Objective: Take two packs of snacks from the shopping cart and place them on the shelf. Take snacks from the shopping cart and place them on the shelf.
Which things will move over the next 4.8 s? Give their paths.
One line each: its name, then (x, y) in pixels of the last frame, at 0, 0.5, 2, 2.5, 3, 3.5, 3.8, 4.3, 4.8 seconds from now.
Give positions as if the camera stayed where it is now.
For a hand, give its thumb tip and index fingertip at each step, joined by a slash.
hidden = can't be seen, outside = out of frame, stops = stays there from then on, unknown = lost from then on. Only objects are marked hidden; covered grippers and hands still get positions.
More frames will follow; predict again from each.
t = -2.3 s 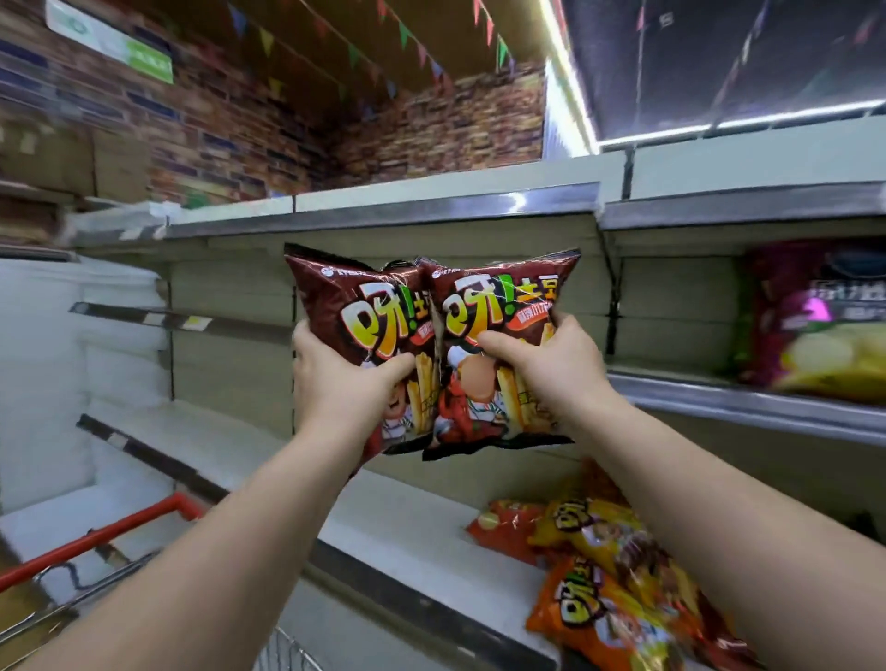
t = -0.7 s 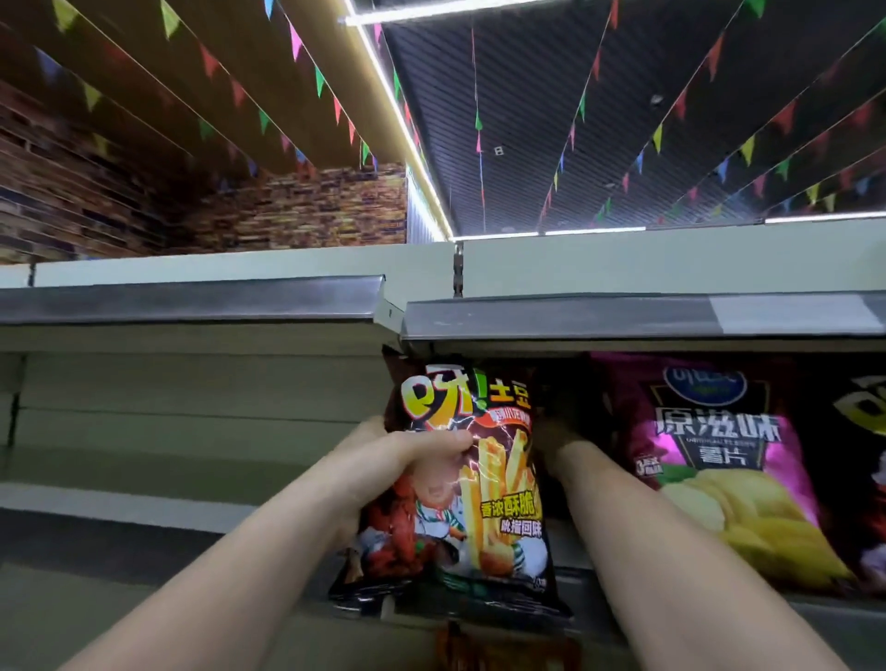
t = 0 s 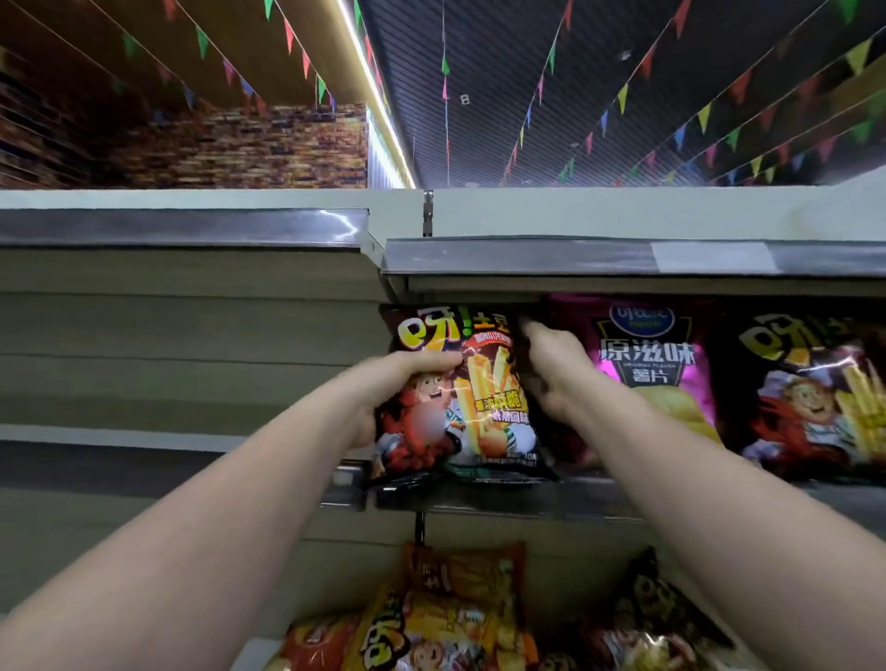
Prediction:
dark brown potato stick bag: (457, 394) (475, 388) (413, 406) stops
left hand: (467, 367)/(459, 381) (493, 361)/(458, 367) (268, 412)/(268, 392) outside unknown
right hand: (512, 324)/(500, 339) (488, 390)/(488, 354) (317, 442)/(325, 380) outside outside outside unknown

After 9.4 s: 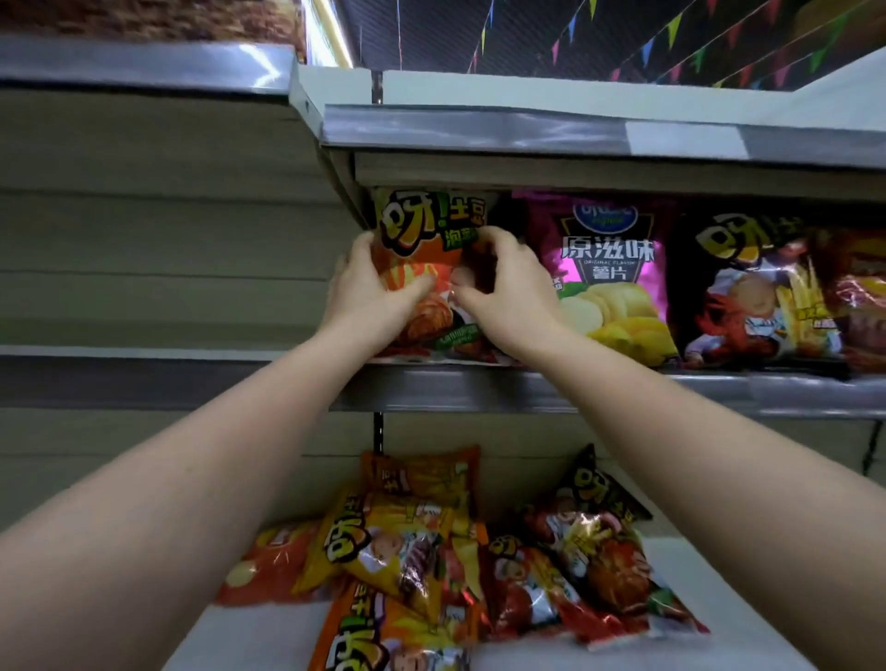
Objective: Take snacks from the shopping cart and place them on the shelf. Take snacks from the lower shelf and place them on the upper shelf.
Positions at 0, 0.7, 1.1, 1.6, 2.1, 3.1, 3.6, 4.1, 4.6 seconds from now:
orange and white kimchi snack bag: (432, 277) (428, 309) (428, 309) (428, 309) (428, 309) (428, 309) (428, 309) (428, 309) hidden
yellow potato stick bag: (385, 546) (385, 546) (385, 546) (383, 542) (360, 533) outside outside (604, 636) outside
orange potato stick bag: (390, 639) (390, 639) (390, 639) (390, 639) (390, 639) (420, 663) (442, 630) (746, 626) hidden
left hand: (431, 270)/(381, 230) (398, 514)/(407, 513) (379, 602)/(365, 583) (355, 536)/(354, 556) (352, 499)/(343, 525) outside (349, 662)/(307, 639) (640, 605)/(554, 539) outside
right hand: (455, 279)/(480, 219) (445, 545)/(436, 504) (432, 611)/(437, 580) (402, 525)/(446, 509) (396, 553)/(440, 511) (379, 646)/(405, 582) (425, 635)/(457, 562) (688, 605)/(746, 534) outside

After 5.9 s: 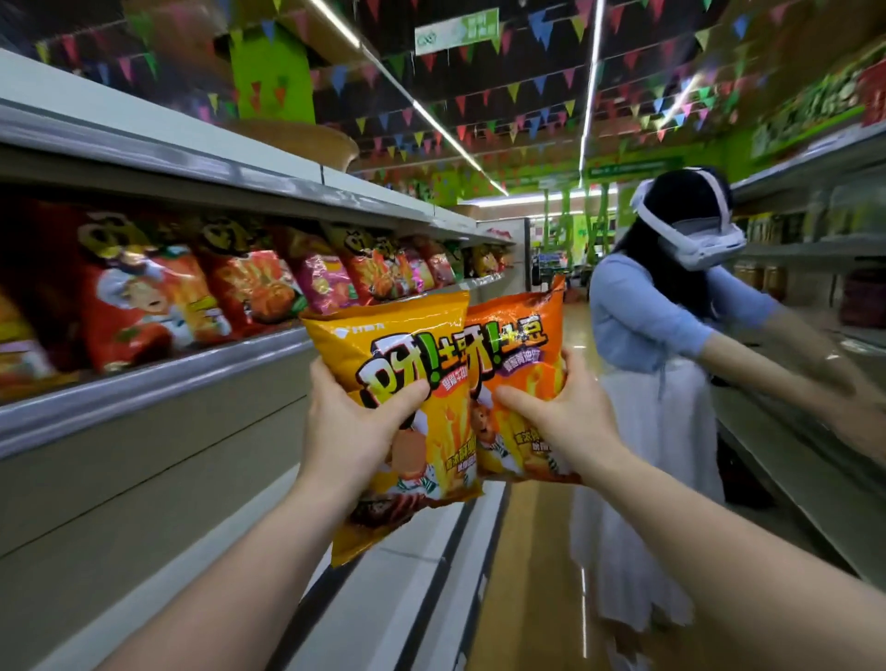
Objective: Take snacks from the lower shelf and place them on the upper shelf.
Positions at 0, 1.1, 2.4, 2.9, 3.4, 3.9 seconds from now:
yellow potato stick bag: (401, 422) (484, 310) (511, 286) (531, 279) (531, 273) (531, 266)
orange potato stick bag: (519, 387) (525, 303) (536, 283) (553, 275) (549, 268) (545, 262)
left hand: (425, 376)/(358, 349) (494, 296)/(471, 287) (516, 277)/(502, 272) (535, 272)/(523, 268) (537, 265)/(521, 263) (533, 259)/(523, 257)
right hand: (490, 385)/(533, 342) (513, 298)/(534, 286) (527, 281)/(540, 273) (546, 272)/(558, 265) (545, 266)/(554, 260) (540, 259)/(541, 258)

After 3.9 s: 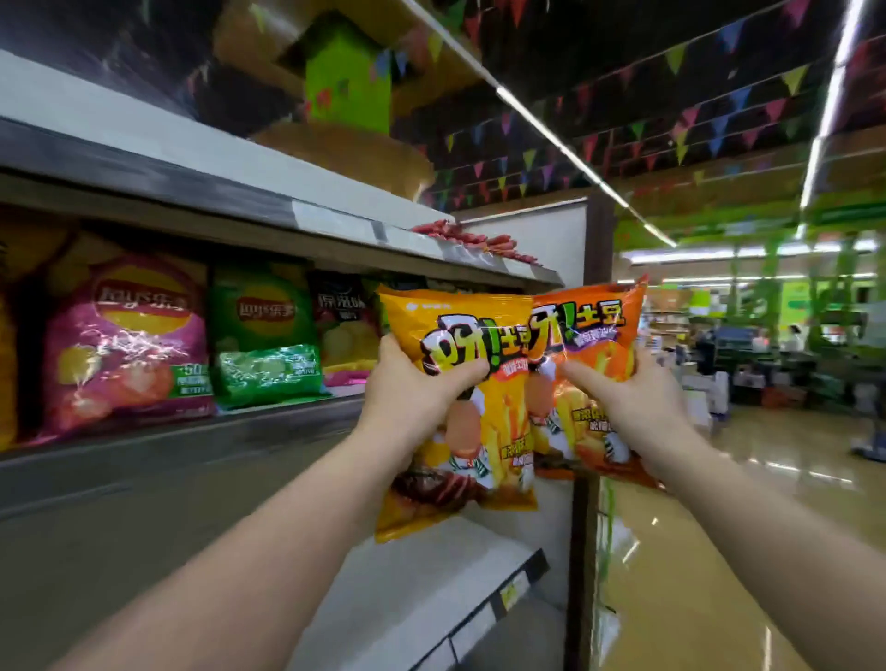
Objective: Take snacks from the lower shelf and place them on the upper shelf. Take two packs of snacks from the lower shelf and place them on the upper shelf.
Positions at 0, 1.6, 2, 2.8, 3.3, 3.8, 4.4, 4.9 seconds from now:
yellow potato stick bag: (457, 408) (348, 339) (374, 335) (393, 330) (392, 333) (392, 333) hidden hidden
orange potato stick bag: (588, 385) (434, 331) (432, 331) (440, 331) (454, 332) (454, 332) hidden hidden
left hand: (484, 356)/(426, 337) (337, 302)/(303, 315) (365, 304)/(332, 312) (423, 326)/(362, 301) (410, 321)/(367, 286) (340, 361)/(292, 319) unknown
right hand: (553, 363)/(580, 353) (430, 313)/(448, 331) (432, 327)/(435, 318) (428, 345)/(433, 312) (437, 336)/(440, 301) (380, 399)/(344, 354) outside unknown

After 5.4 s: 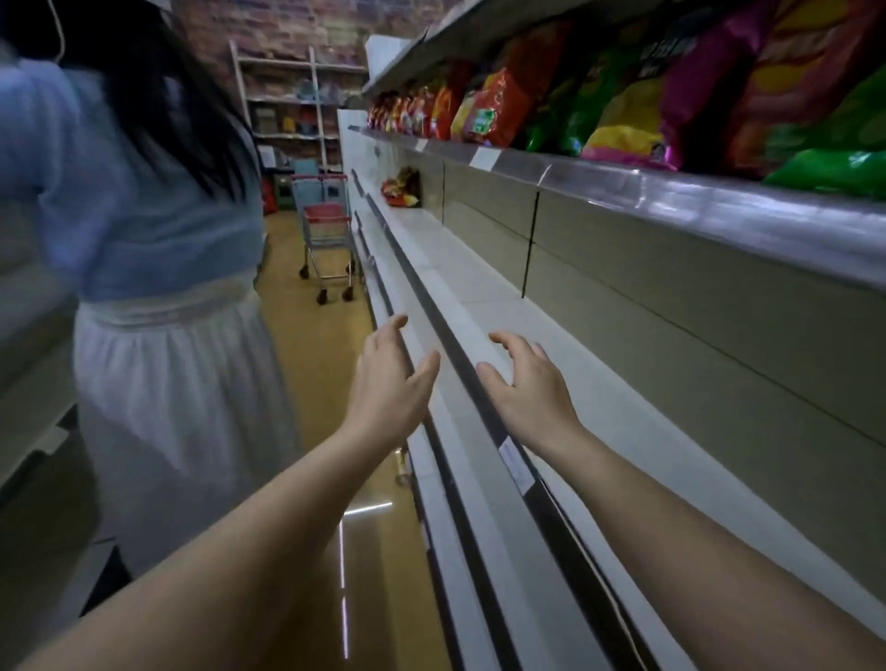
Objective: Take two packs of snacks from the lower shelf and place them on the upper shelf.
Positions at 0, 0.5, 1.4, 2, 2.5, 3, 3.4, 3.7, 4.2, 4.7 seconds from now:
left hand: (439, 344)/(401, 302) (364, 289)/(343, 261) (365, 209)/(351, 197) (342, 181)/(333, 173) (346, 178)/(339, 172) (351, 174)/(348, 169) (364, 175)/(364, 171) (379, 175)/(380, 172) (396, 177)/(400, 175) (388, 169)/(394, 169)
right hand: (481, 355)/(487, 322) (398, 288)/(407, 268) (381, 210)/(386, 200) (360, 188)/(366, 182) (365, 184)/(370, 181) (367, 182)/(373, 179) (378, 182)/(385, 182) (394, 180)/(400, 180) (404, 181)/(417, 180) (395, 167)/(401, 163)

